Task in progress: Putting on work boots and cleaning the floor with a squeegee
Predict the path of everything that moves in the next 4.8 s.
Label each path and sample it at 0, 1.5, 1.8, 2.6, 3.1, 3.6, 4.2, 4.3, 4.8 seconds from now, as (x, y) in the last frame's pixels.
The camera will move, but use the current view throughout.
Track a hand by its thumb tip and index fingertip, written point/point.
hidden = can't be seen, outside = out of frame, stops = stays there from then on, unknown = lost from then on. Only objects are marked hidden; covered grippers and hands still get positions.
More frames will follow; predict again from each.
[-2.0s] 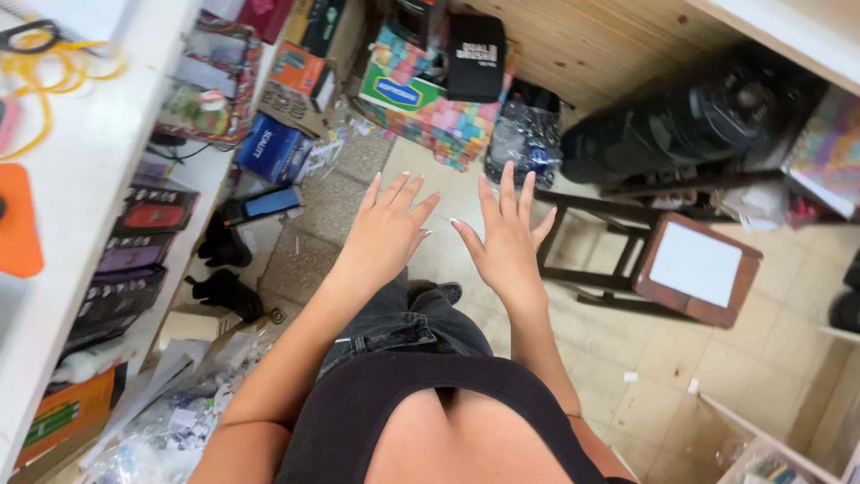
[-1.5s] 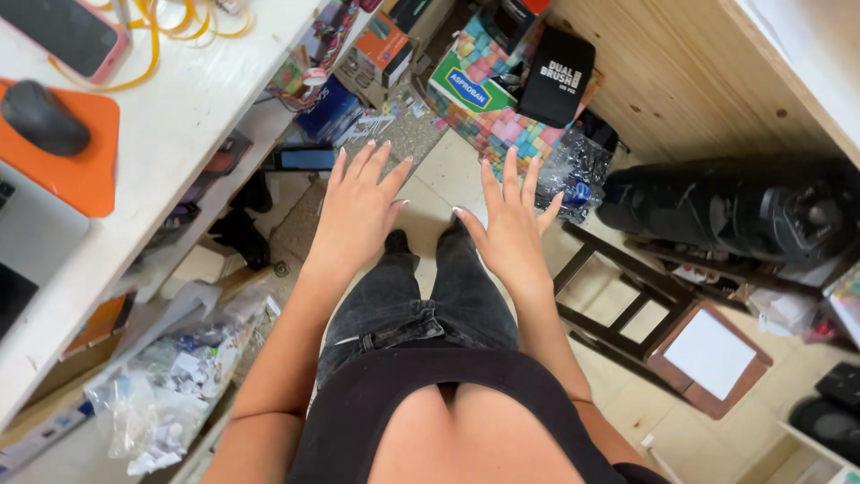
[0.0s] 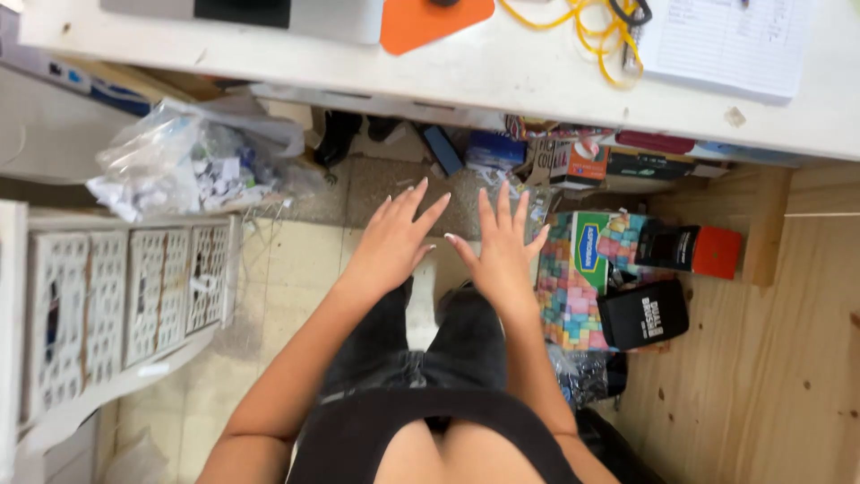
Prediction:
black and orange bottle box with blue bottle picture: (439, 148) (434, 138) (432, 140) (434, 169) (450, 183) (459, 192) (498, 127) (504, 120) (502, 81)
left hand: (428, 248)/(447, 198) (443, 182)/(435, 167) (445, 171)/(437, 159) (452, 172)/(437, 175) (451, 210)/(428, 182) (454, 227)/(431, 198) (476, 182)/(455, 144) (476, 165)/(461, 132) (469, 156)/(465, 131)
right hand: (448, 238)/(482, 193) (450, 173)/(464, 161) (453, 170)/(459, 161) (437, 201)/(458, 187) (435, 229)/(467, 203) (436, 236)/(469, 216) (458, 177)/(508, 166) (465, 157)/(513, 153) (492, 111)/(512, 98)

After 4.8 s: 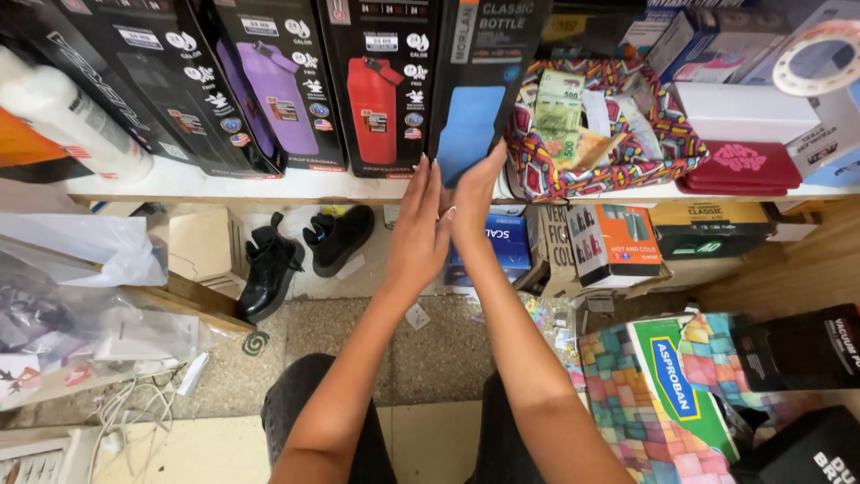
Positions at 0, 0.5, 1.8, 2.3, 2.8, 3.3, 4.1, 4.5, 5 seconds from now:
black and orange bottle box with blue bottle picture: (481, 91) (474, 156) stops
black lace-up boot: (340, 238) (340, 238) (340, 238) (340, 238) (340, 238) (340, 238) (340, 238) (331, 243) (324, 291)
left hand: (452, 211)/(438, 165) (463, 216)/(442, 170) (428, 299)/(393, 277) (371, 336)/(324, 320) (348, 347)/(304, 334) (316, 312)/(296, 291) (316, 291)/(312, 269) (320, 296)/(315, 278) (331, 339)/(331, 329)
right hand: (473, 151)/(498, 132) (444, 175)/(504, 152) (395, 308)/(391, 274) (337, 339)/(325, 304) (320, 356)/(306, 320) (323, 315)/(307, 280) (322, 269)/(314, 253) (323, 290)/(336, 275) (328, 333)/(337, 335)

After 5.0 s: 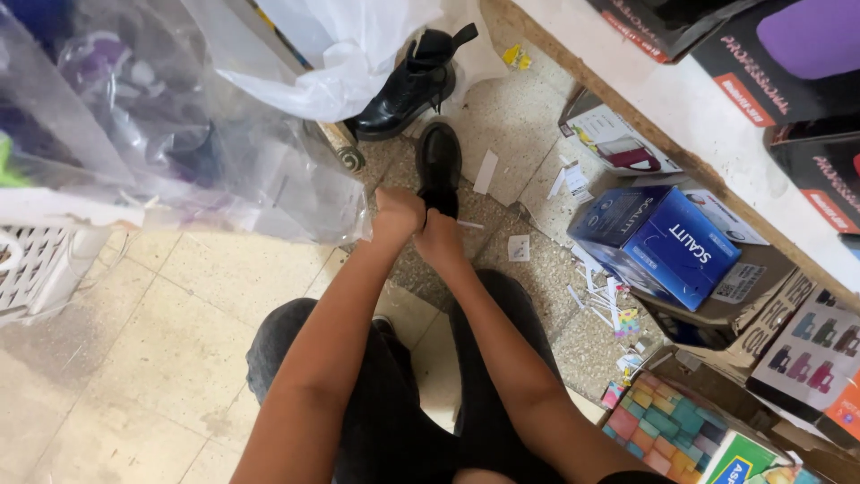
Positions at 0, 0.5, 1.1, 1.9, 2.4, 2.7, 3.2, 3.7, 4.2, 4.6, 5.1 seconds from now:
black lace-up boot: (438, 168) (434, 171) (431, 166) (430, 186) (423, 175) (414, 193) (410, 193) (412, 237) stops
black lace-up boot: (410, 89) (410, 89) (410, 89) (410, 89) (410, 89) (410, 89) (401, 104) (420, 158) (403, 120) (386, 125) (395, 169)
small blue packet: hidden hidden hidden (424, 203) hidden hidden hidden (394, 256) stops
left hand: (411, 221)/(415, 206) (412, 209)/(416, 203) (406, 212)/(409, 202) (410, 198)/(406, 198) (414, 218)/(408, 214) (417, 213)/(407, 199) (423, 197)/(412, 202) (398, 220)/(408, 214) (439, 181)/(410, 113) (427, 197)/(420, 121) (401, 226)/(407, 174)
right hand: (417, 223)/(424, 230) (408, 195)/(420, 200) (404, 187)/(417, 208) (449, 198)/(461, 183) (429, 198)/(434, 182) (404, 128)/(400, 121) (418, 124)/(421, 123) (439, 152)/(442, 129) (428, 142)/(443, 126) (418, 146)/(447, 148) (397, 190)/(416, 193)

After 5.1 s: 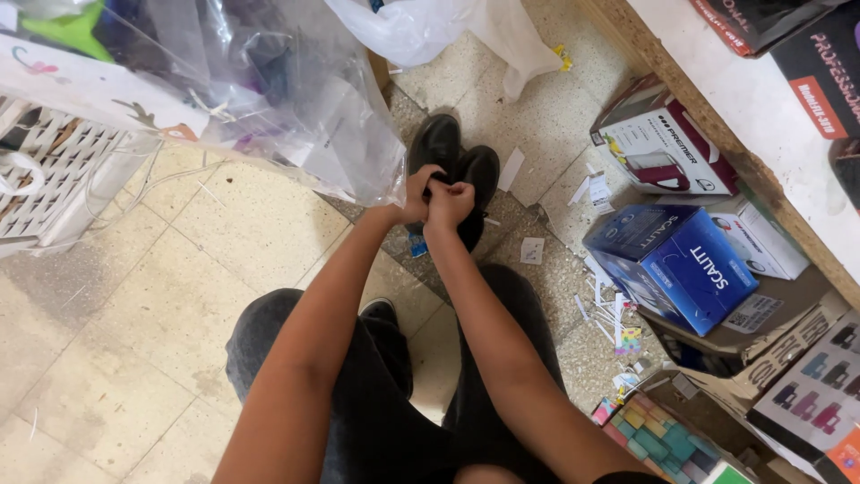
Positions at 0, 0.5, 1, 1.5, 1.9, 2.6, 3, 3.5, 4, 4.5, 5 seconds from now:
black lace-up boot: (476, 188) (473, 187) (476, 178) (524, 229) (556, 326) hidden hidden hidden hidden hidden hidden
black lace-up boot: (434, 159) (430, 168) (432, 157) (460, 211) (490, 303) hidden hidden hidden hidden hidden hidden
left hand: (432, 217)/(445, 166) (443, 254)/(435, 240) (431, 210)/(437, 191) (485, 218)/(485, 229) (516, 315)/(527, 308) unknown
right hand: (433, 181)/(452, 186) (447, 234)/(452, 240) (455, 217)/(453, 230) (504, 229)/(502, 233) (525, 328)/(528, 277) unknown

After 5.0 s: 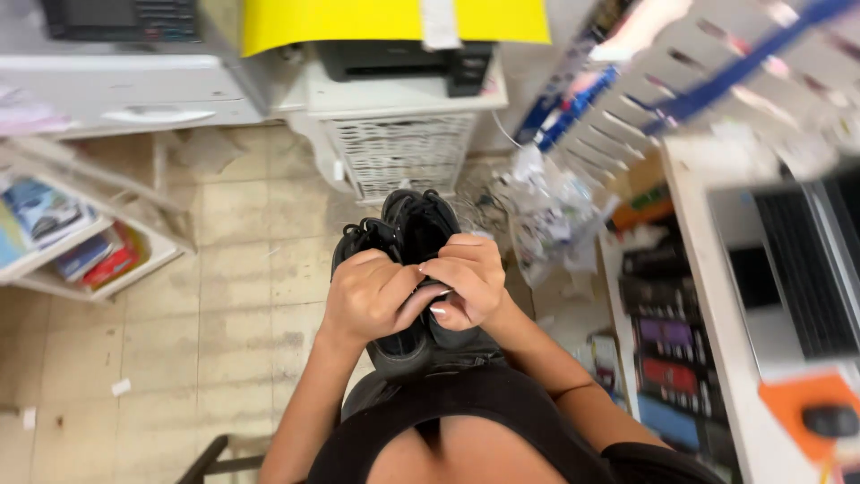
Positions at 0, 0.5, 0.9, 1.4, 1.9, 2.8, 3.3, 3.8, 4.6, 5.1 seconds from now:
black lace-up boot: (427, 235) (222, 210) (20, 326) outside outside outside outside outside hidden hidden
black lace-up boot: (374, 262) (198, 272) outside outside outside outside outside outside hidden hidden
left hand: (437, 283)/(420, 275) (258, 253)/(257, 271) (36, 348)/(61, 362) outside outside outside outside outside unknown
right hand: (436, 313)/(419, 266) (250, 264)/(228, 234) (99, 369)/(2, 358) outside outside outside outside outside unknown

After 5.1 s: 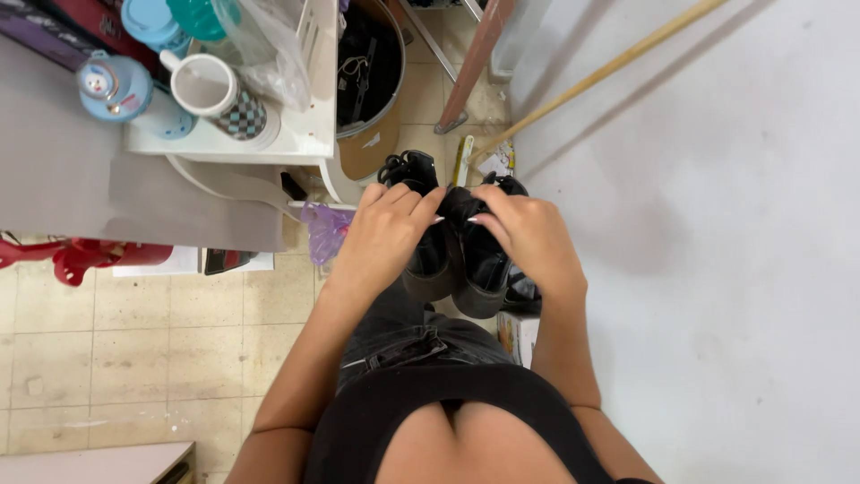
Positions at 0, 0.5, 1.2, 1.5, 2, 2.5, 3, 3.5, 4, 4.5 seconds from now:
black lace-up boot: (484, 255) (475, 49) outside outside (382, 6) outside (374, 18) outside hidden hidden
black lace-up boot: (419, 229) (411, 32) outside outside (363, 17) outside (355, 35) outside hidden hidden
left hand: (440, 212)/(439, 192) (443, 43)/outside outside outside (382, 40)/(385, 32) (376, 14)/(375, 2) (373, 56)/(366, 44) (392, 22)/(382, 4) outside outside
right hand: (475, 221)/(474, 194) (455, 38)/(459, 29) outside (404, 5)/outside (404, 40)/(412, 33) (391, 28)/(403, 22) (383, 55)/(384, 46) (395, 21)/(384, 4) outside outside

